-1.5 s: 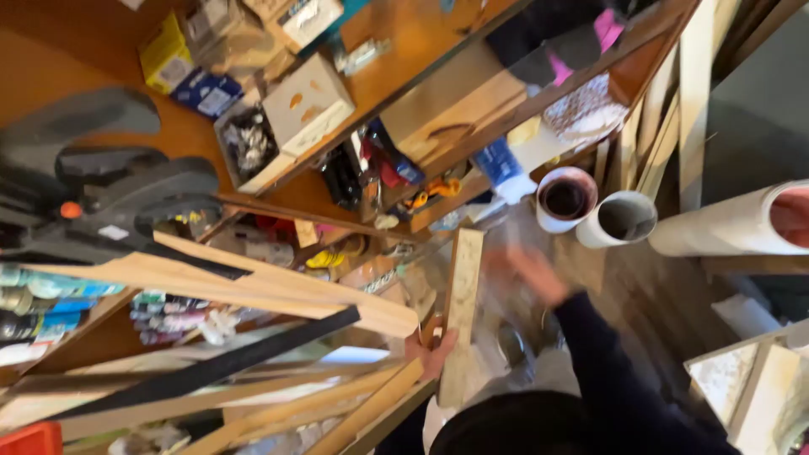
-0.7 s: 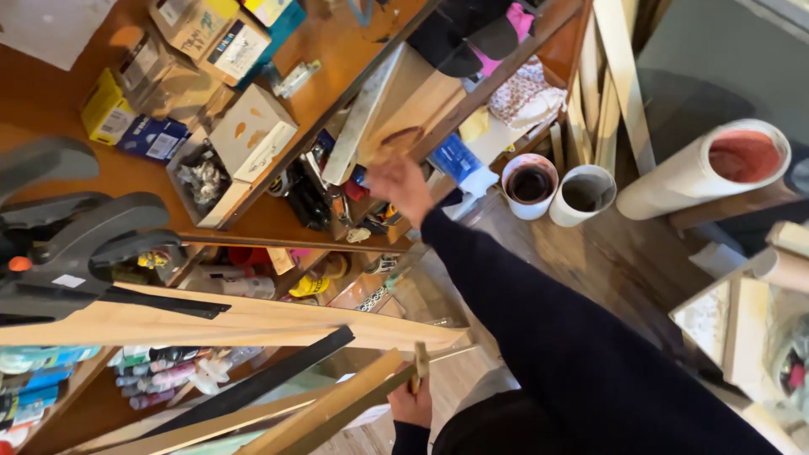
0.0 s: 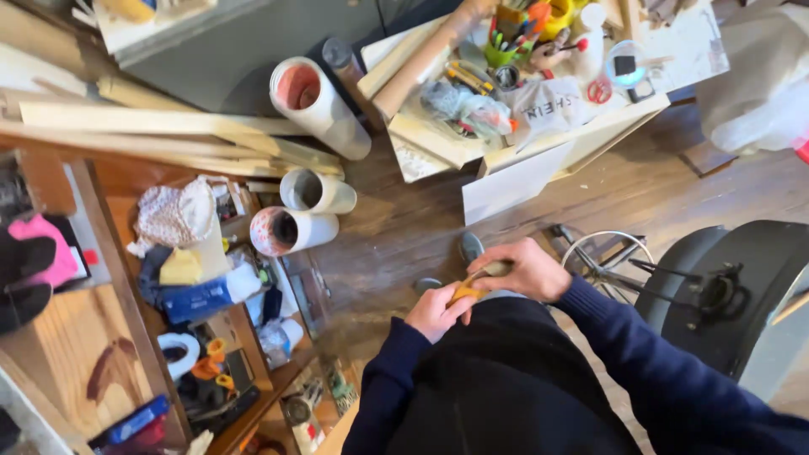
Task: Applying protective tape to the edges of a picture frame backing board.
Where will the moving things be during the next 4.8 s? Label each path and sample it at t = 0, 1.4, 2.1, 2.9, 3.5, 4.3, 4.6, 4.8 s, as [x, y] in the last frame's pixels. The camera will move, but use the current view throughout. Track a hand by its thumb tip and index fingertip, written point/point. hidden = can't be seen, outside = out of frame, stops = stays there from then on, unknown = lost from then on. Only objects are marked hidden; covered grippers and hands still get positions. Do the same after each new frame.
small yellow-handled tool: [477, 282] [507, 4] hidden hidden hidden hidden hidden hidden
translucent SHEIN zip bag: [551, 107] [551, 107] [551, 107] [552, 126] [560, 113] stops
left hand: [471, 299]/[471, 300] [388, 206]/[387, 202] [540, 114]/[546, 109] [589, 121]/[588, 121] [587, 109]/[594, 106] [577, 124]/[571, 122] [576, 127]/[569, 124] [564, 134]/[561, 129]
right hand: [480, 291]/[473, 276] [509, 12]/[517, 11] [569, 148]/[569, 148] [584, 127]/[580, 130] [564, 133]/[559, 137] [536, 146]/[537, 150] [523, 148]/[525, 153] [555, 139]/[553, 141]

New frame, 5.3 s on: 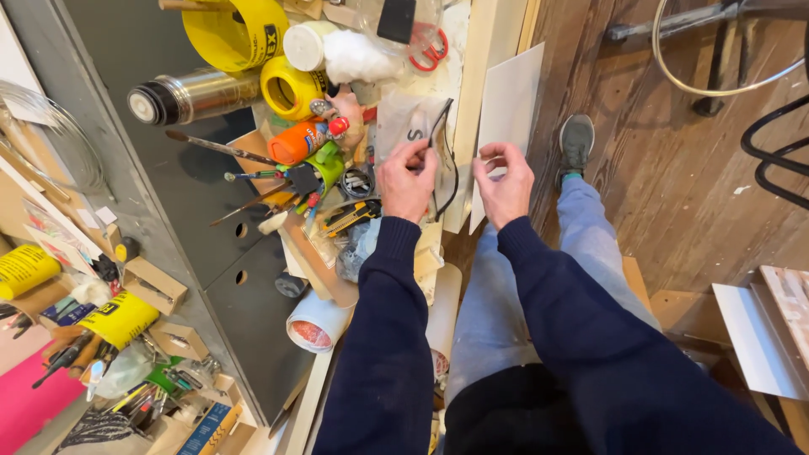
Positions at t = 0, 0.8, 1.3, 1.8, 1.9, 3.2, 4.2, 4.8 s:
translucent SHEIN zip bag: [415, 139] [418, 137] [421, 142] [440, 199] [440, 199] hidden hidden hidden
brown paper tape roll: hidden hidden [500, 172] [589, 288] [638, 354] outside outside outside
left hand: [432, 153]/[426, 143] [440, 167]/[427, 143] [443, 187]/[417, 148] [596, 324]/[551, 248] [636, 397]/[597, 309] outside unknown
right hand: [470, 164]/[481, 154] [441, 130]/[449, 113] [490, 189]/[514, 164] [576, 313]/[604, 268] [622, 388]/[665, 351] unknown

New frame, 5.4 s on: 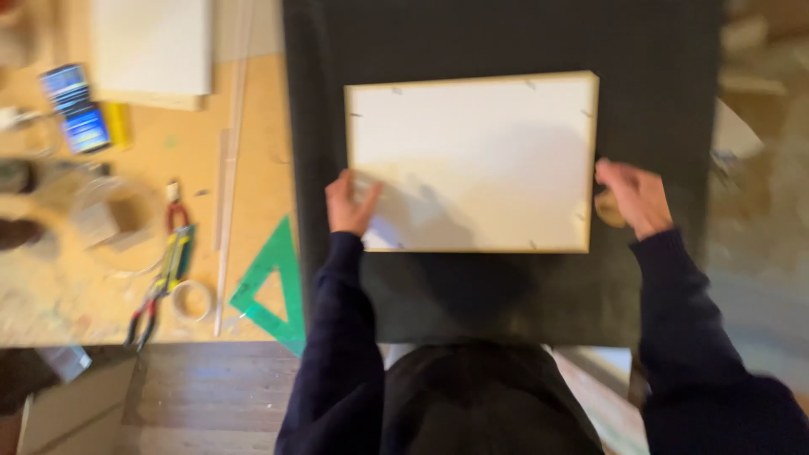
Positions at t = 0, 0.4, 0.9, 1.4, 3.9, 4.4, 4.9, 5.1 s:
brown paper tape roll: [611, 209] [618, 201] [627, 192] stops
wooden picture frame with white backing: [470, 164] [471, 181] stops
long glass strip: hidden hidden hidden hidden outside outside [519, 357] [521, 327]
left hand: [378, 188]/[353, 171] [359, 290]/[352, 272] [403, 318]/[399, 319] outside outside [473, 371]/[492, 323] [459, 332]/[467, 281] [447, 333]/[456, 281]
right hand: [601, 175]/[606, 176] [637, 178]/[625, 171] [597, 371]/[606, 362] outside unknown

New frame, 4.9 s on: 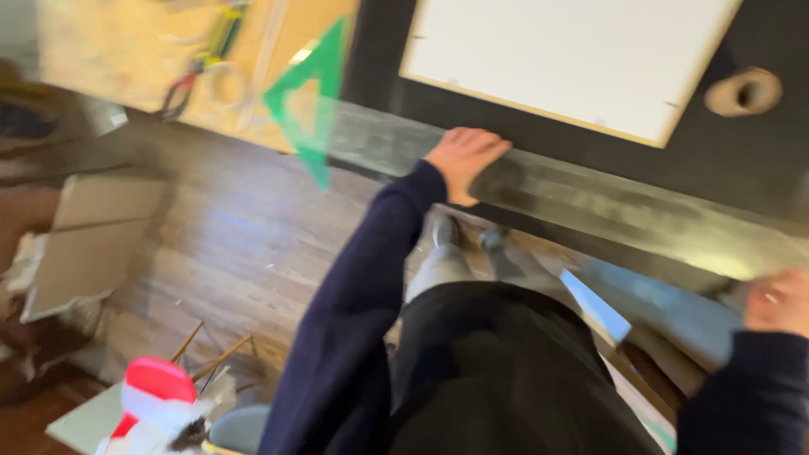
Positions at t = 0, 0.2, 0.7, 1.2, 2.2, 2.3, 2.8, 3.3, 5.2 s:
long glass strip: [544, 190] [553, 182] [512, 160] [456, 169] [300, 260] stops
left hand: [476, 201]/[507, 144] [464, 198]/[494, 141] [397, 187]/[411, 123] [388, 182]/[405, 131] [378, 276]/[373, 273] [324, 333]/[315, 327] outside outside outside

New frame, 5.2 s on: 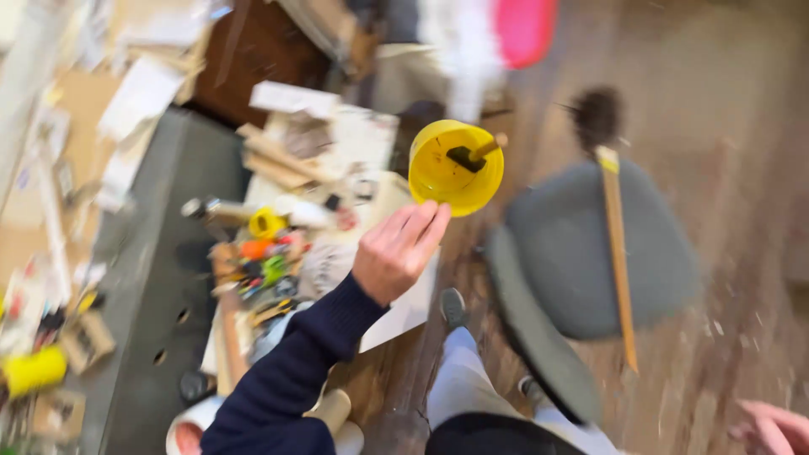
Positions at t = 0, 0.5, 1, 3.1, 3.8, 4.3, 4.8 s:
yellow plastic tub with foam brush: [455, 168] outside outside hidden hidden hidden hidden
left hand: [427, 236]/[442, 209] outside outside outside outside outside outside
right hand: [771, 429]/[756, 423] outside outside outside outside outside outside

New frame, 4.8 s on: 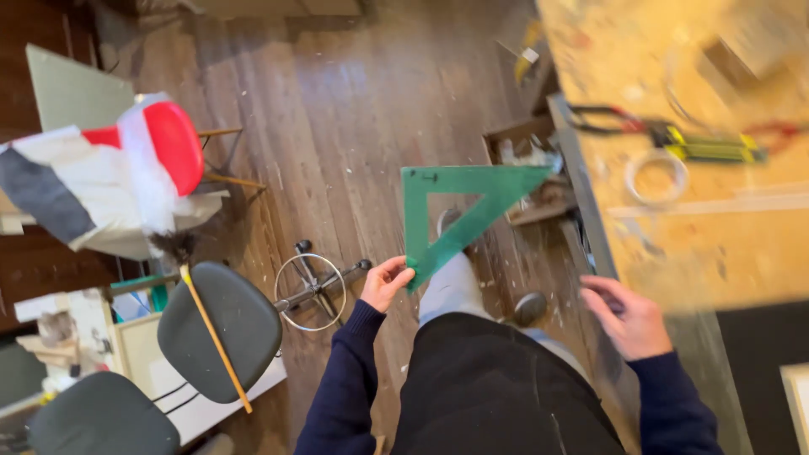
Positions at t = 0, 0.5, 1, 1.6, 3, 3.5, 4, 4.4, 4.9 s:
green set square: [455, 210] [276, 84] outside outside outside outside outside hidden hidden
left hand: [409, 273]/[412, 261] [259, 154]/[264, 146] [167, 16]/[164, 6] outside outside outside outside outside outside
right hand: [589, 297]/[588, 282] [362, 71]/[361, 57] outside outside unknown

